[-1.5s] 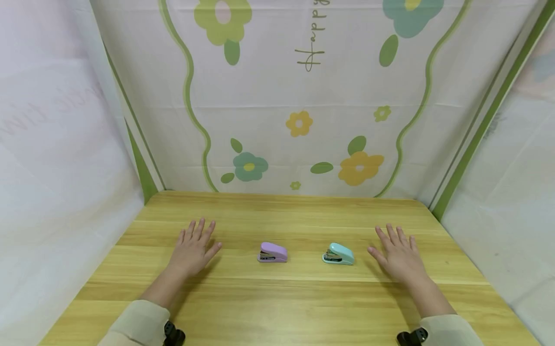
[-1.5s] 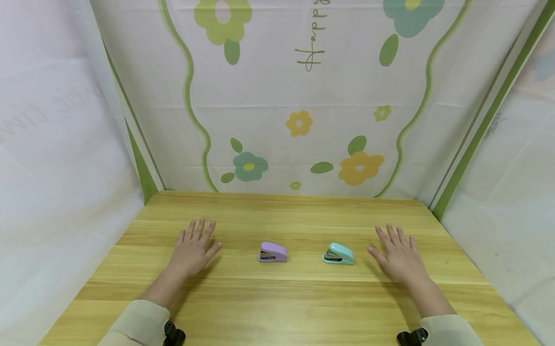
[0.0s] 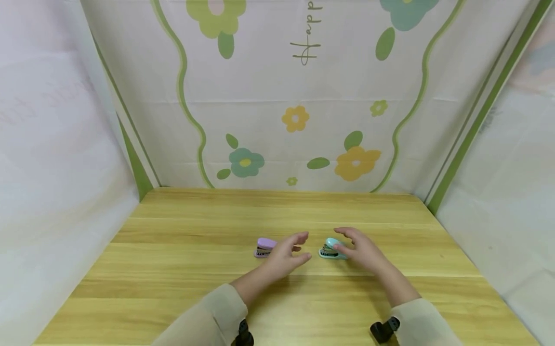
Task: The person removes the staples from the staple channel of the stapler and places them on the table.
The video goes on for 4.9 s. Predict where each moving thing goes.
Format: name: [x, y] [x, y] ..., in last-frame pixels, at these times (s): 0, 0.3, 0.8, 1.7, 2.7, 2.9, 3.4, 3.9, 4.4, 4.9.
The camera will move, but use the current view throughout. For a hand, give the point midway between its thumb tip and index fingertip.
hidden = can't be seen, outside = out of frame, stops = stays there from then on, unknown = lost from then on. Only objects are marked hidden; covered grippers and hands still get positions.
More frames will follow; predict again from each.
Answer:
mint green mini stapler: [332, 250] [333, 249] [335, 248] [336, 249] [342, 250] stops
left hand: [310, 246] [320, 249] [326, 252] stops
right hand: [335, 239] [332, 242] [330, 243] [333, 240] [351, 236] [354, 237] [364, 240] [370, 244] [372, 242] [359, 245]

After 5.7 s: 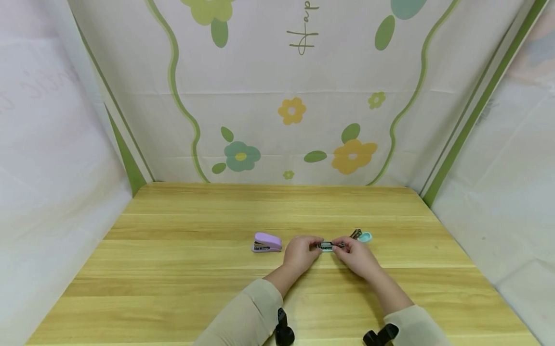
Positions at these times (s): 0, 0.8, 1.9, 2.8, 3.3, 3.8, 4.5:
silver strip of staples: [326, 245] [326, 244] [329, 243] [351, 262] stops
right hand: [334, 248] [332, 248] [334, 245] [355, 265] [355, 268] [355, 268] [353, 250]

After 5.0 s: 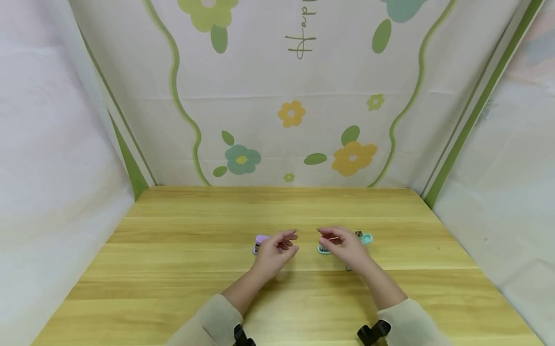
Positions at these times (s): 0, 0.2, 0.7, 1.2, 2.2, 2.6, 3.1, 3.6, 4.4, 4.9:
purple mini stapler: [261, 243] [261, 243] [261, 243] [267, 245] [267, 244] [269, 245] [274, 245] stops

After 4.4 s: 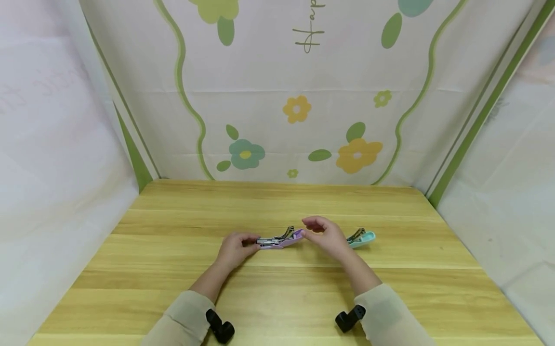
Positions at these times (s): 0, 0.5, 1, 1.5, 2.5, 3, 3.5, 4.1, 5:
silver strip of staples: [265, 240] [265, 240] [265, 240] [265, 240] [262, 241] [262, 241] [261, 241] [261, 240] [272, 250]
right hand: [301, 229] [279, 246] [267, 249] [265, 250] [264, 246] [263, 244] [263, 242] [261, 241] [271, 252]

